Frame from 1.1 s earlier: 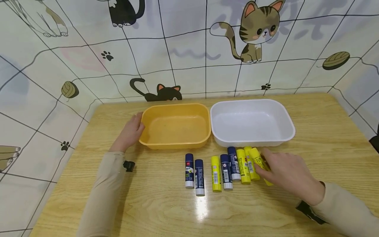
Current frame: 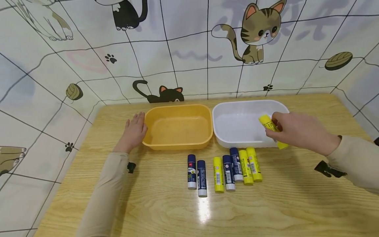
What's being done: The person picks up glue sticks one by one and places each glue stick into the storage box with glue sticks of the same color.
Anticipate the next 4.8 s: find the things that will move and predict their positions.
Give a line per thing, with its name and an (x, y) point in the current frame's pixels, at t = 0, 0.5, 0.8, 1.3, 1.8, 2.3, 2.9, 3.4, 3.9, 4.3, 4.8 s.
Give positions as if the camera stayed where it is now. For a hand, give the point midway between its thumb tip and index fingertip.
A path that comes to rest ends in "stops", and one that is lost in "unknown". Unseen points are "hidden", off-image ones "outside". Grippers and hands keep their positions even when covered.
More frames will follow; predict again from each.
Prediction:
yellow glue stick: (273, 131) (269, 123) (269, 126) (268, 126) (268, 128) (255, 128) stops
right hand: (275, 133) (269, 122) (267, 125) (266, 124) (266, 127) (267, 126) (265, 132) (261, 152) (257, 163) stops

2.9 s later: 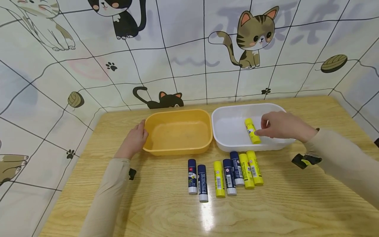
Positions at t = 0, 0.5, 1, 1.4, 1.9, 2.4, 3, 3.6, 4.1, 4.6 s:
yellow glue stick: (255, 168) (255, 168) (255, 168) (254, 167) (253, 167) (255, 169) (258, 170) (257, 170) (259, 166) (261, 154)
right hand: (262, 134) (259, 155) (256, 165) (256, 164) (254, 165) (255, 167) (258, 167) (256, 167) (258, 163) (262, 151)

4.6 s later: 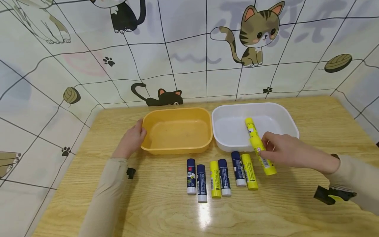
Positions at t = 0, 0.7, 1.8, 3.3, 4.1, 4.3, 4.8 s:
yellow glue stick: (263, 155) (263, 130) (259, 129) (255, 130) stops
right hand: (264, 152) (265, 127) (257, 126) (263, 138) (256, 168) (251, 168) (248, 166)

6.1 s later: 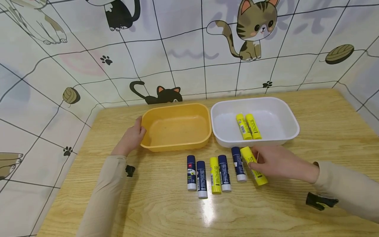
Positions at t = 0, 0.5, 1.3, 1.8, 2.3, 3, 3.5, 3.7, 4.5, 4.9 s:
yellow glue stick: (253, 166) (256, 154) (257, 141) (255, 132) (256, 121) (259, 116) (263, 123) (264, 125) (258, 126) (258, 126)
right hand: (253, 164) (257, 154) (258, 139) (258, 131) (259, 119) (261, 117) (263, 121) (264, 123) (264, 125) (265, 131)

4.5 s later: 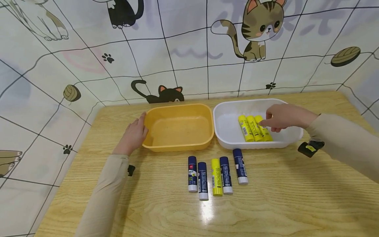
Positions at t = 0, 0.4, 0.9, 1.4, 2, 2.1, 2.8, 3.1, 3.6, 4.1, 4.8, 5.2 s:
dark blue glue stick: (240, 166) (240, 166) (240, 166) (240, 166) (240, 166) (240, 166) (238, 166) (237, 167) (236, 167) (232, 169) (221, 161) (213, 156)
right hand: (267, 127) (269, 133) (266, 149) (259, 162) (247, 165) (245, 165) (236, 164) (238, 167) (237, 167) (233, 168) (223, 162) (215, 156)

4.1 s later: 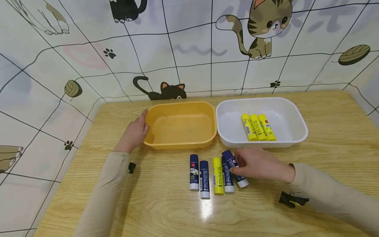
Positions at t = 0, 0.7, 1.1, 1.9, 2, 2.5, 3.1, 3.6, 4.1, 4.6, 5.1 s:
dark blue glue stick: (235, 169) (224, 161) (217, 156) (205, 138) (204, 136) (198, 129) (193, 127) (190, 125) (187, 129) stops
right hand: (236, 168) (226, 162) (218, 155) (207, 139) (206, 138) (199, 129) (194, 127) (191, 124) (194, 125) (192, 127) (199, 131)

